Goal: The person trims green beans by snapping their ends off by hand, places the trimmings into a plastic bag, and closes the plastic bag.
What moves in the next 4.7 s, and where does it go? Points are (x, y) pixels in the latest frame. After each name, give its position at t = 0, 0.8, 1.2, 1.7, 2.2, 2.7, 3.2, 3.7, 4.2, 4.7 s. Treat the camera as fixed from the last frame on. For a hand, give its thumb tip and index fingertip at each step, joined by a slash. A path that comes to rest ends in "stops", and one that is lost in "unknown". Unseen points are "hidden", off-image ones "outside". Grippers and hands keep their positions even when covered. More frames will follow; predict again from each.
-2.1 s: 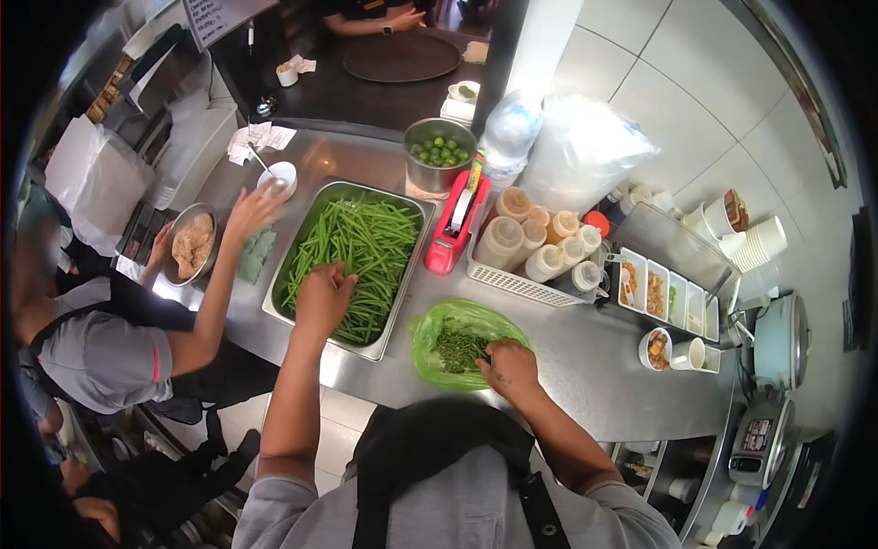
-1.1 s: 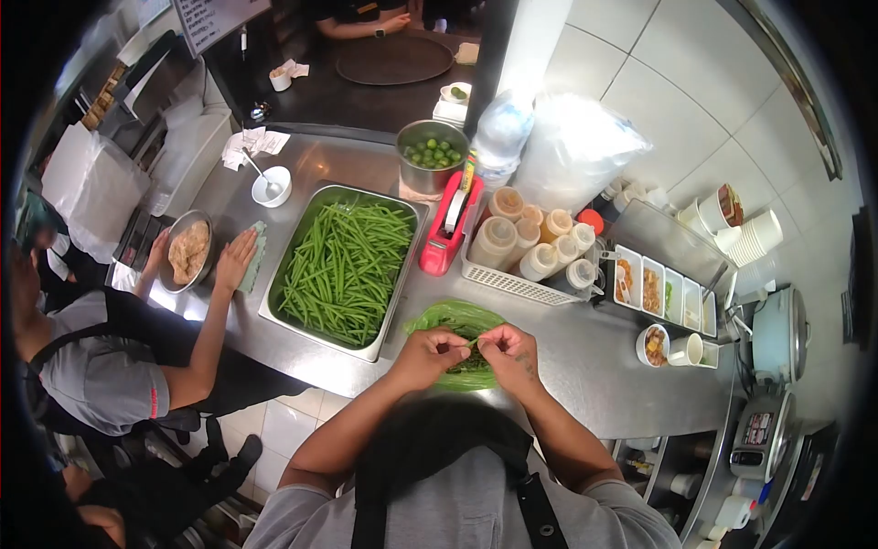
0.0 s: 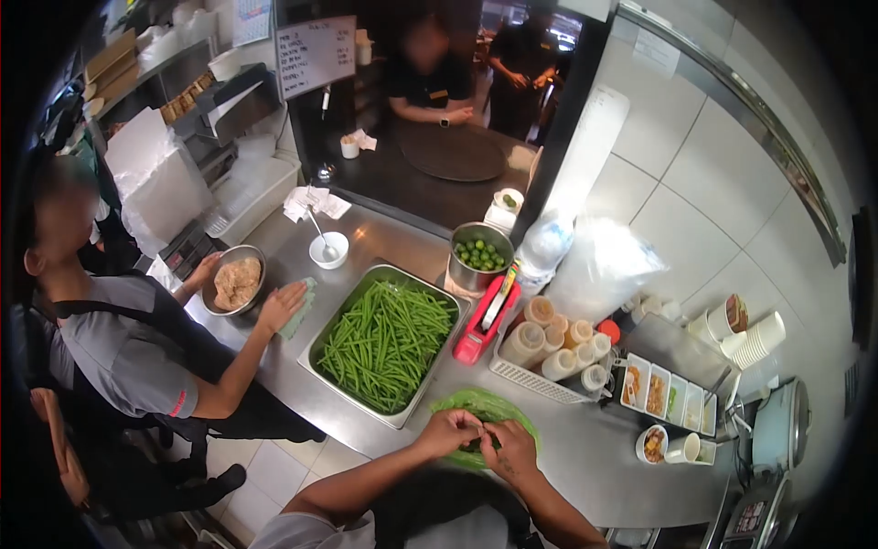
left hand: (479, 430)/(479, 429) (479, 426)/(480, 424) (443, 391)/(441, 384) (479, 437)/(483, 422) (460, 429)/(458, 407) (455, 425)/(465, 398) (446, 436)/(429, 427) (457, 439)/(451, 412) (459, 441)/(448, 420) (454, 450)/(450, 428)
right hand: (485, 438)/(487, 429) (485, 426)/(483, 432) (487, 435)/(484, 438) (482, 436)/(490, 409) (511, 438)/(507, 422) (493, 444)/(490, 420) (523, 435)/(552, 414) (515, 435)/(517, 419) (497, 442)/(498, 425) (523, 434)/(538, 419)

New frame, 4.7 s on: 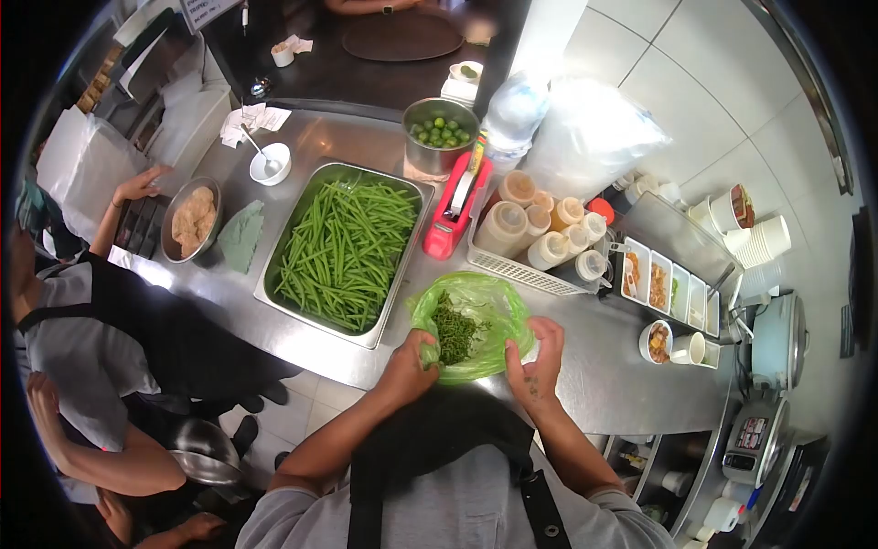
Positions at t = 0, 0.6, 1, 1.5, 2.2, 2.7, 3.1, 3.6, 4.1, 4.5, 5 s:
green plastic bag: (472, 325) (462, 330) (469, 330) (466, 355) (456, 360) (441, 356) (403, 381) (421, 406) (448, 361) (411, 433) (440, 431)
left hand: (438, 366)/(429, 340) (408, 344)/(399, 324) (439, 325)/(430, 317) (474, 399)/(477, 383) (453, 366)/(453, 360) (438, 335)/(442, 326) (453, 377)/(453, 360) (474, 418)/(476, 357) (430, 381)/(442, 370) (432, 438)/(428, 418) (436, 431)/(438, 419)
right hand: (514, 341)/(530, 321) (484, 362)/(495, 331) (525, 325)/(530, 314) (447, 312)/(448, 299) (443, 275)/(445, 270) (478, 368)/(492, 331) (429, 404)/(473, 329) (432, 383)/(432, 357) (435, 466)/(441, 425) (455, 402)/(436, 378) (491, 373)/(478, 369)

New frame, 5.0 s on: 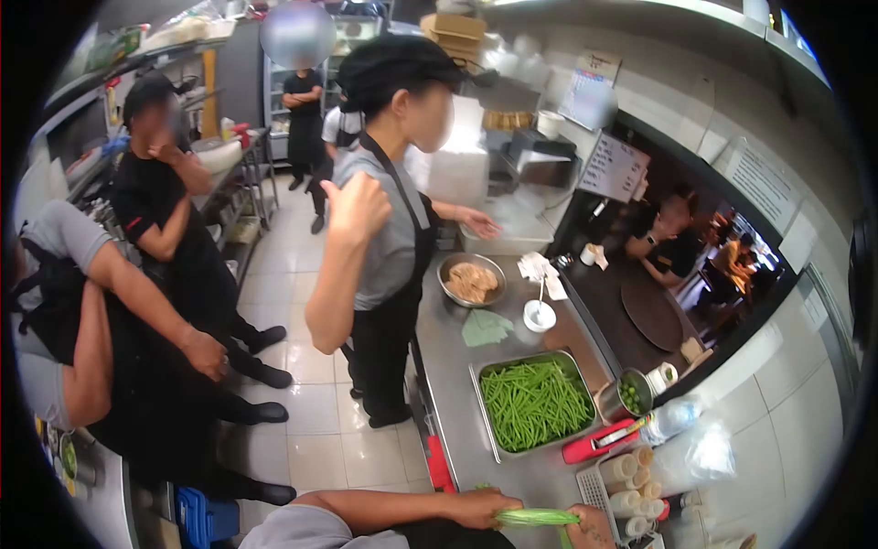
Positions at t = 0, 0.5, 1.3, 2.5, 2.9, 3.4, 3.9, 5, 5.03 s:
green plastic bag: (528, 517) (518, 526) outside (231, 465) (220, 477) (205, 469) (181, 453) (148, 27) (157, 51)
left hand: (501, 524)/(510, 519) (481, 534)/(490, 526) outside (232, 479)/(236, 475) (215, 486)/(223, 486) (202, 458)/(204, 469) (204, 480)/(187, 434) unknown
right hand: (568, 518)/(560, 513) (562, 530)/(549, 524) outside/(463, 547) (224, 487)/(227, 486) (221, 471)/(226, 469) (201, 467)/(212, 469) (179, 448)/(191, 454) (145, 99)/(144, 44) (157, 135)/(164, 82)

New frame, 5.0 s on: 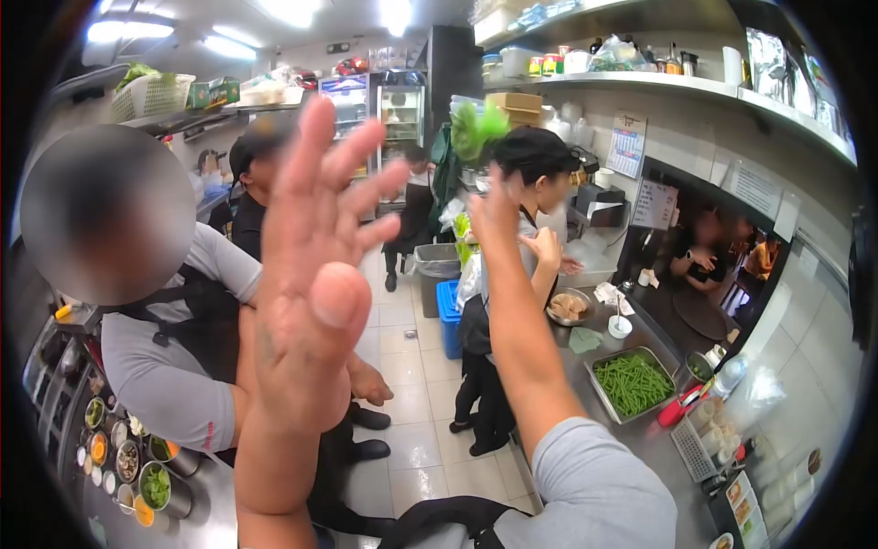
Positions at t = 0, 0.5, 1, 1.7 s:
left hand: (320, 297)/(306, 118) (195, 453)/(263, 334) (421, 525)/(410, 526) (546, 434)/(542, 433)
right hand: (472, 183)/(495, 154) (565, 291)/(563, 280) (503, 513)/(509, 513) (597, 455)/(593, 458)

